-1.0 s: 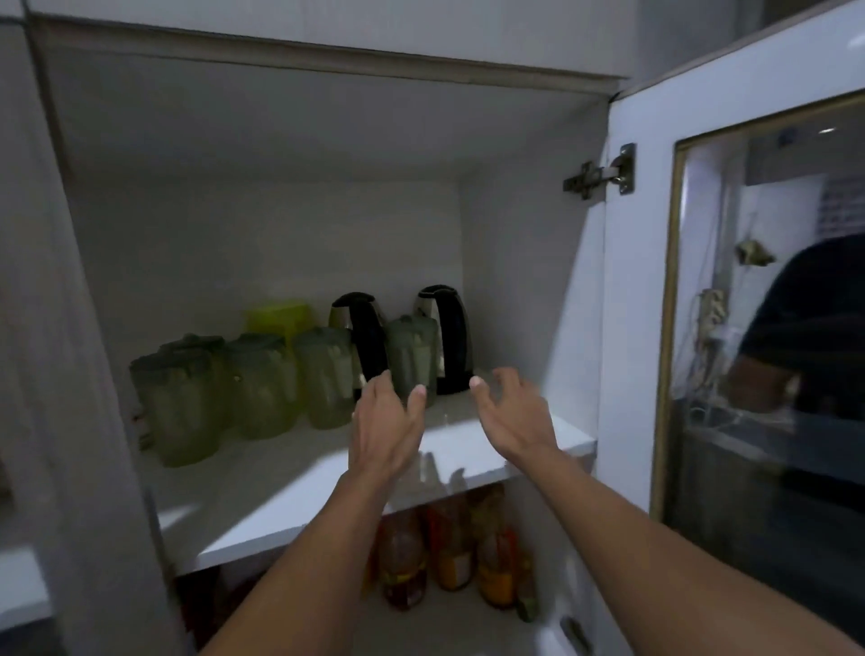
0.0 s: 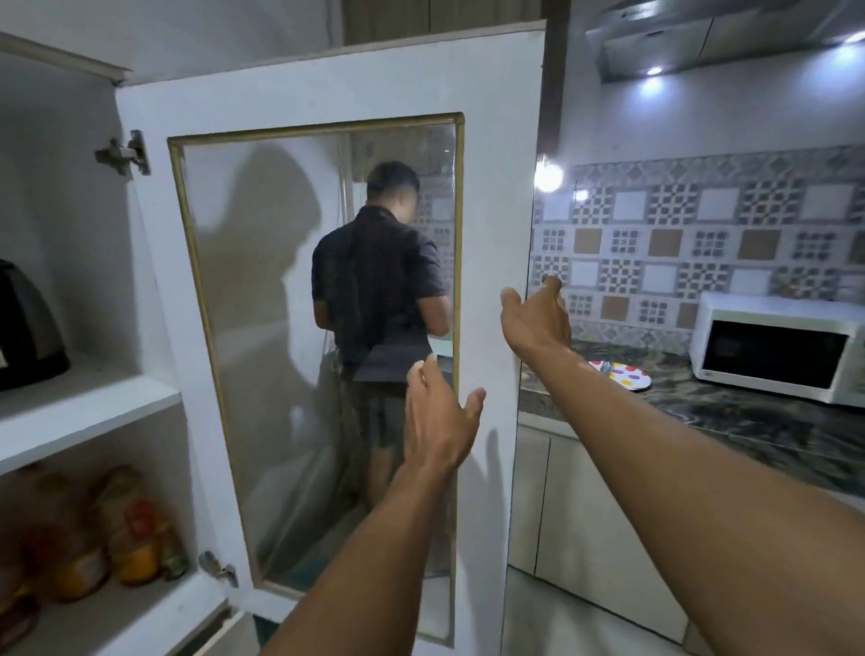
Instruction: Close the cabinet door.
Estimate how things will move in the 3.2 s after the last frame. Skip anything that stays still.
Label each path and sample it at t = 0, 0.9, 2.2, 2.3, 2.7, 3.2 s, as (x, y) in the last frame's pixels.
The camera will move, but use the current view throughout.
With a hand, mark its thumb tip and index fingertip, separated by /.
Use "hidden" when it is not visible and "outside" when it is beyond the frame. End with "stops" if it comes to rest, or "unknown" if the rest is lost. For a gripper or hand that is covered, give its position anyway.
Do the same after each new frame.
wooden cabinet door with glass panel: (331, 358) (256, 416) outside outside outside outside
left hand: (481, 383)/(432, 349) (427, 453)/(309, 389) outside outside outside outside
right hand: (515, 288)/(545, 279) (328, 287)/(361, 351) outside outside outside outside

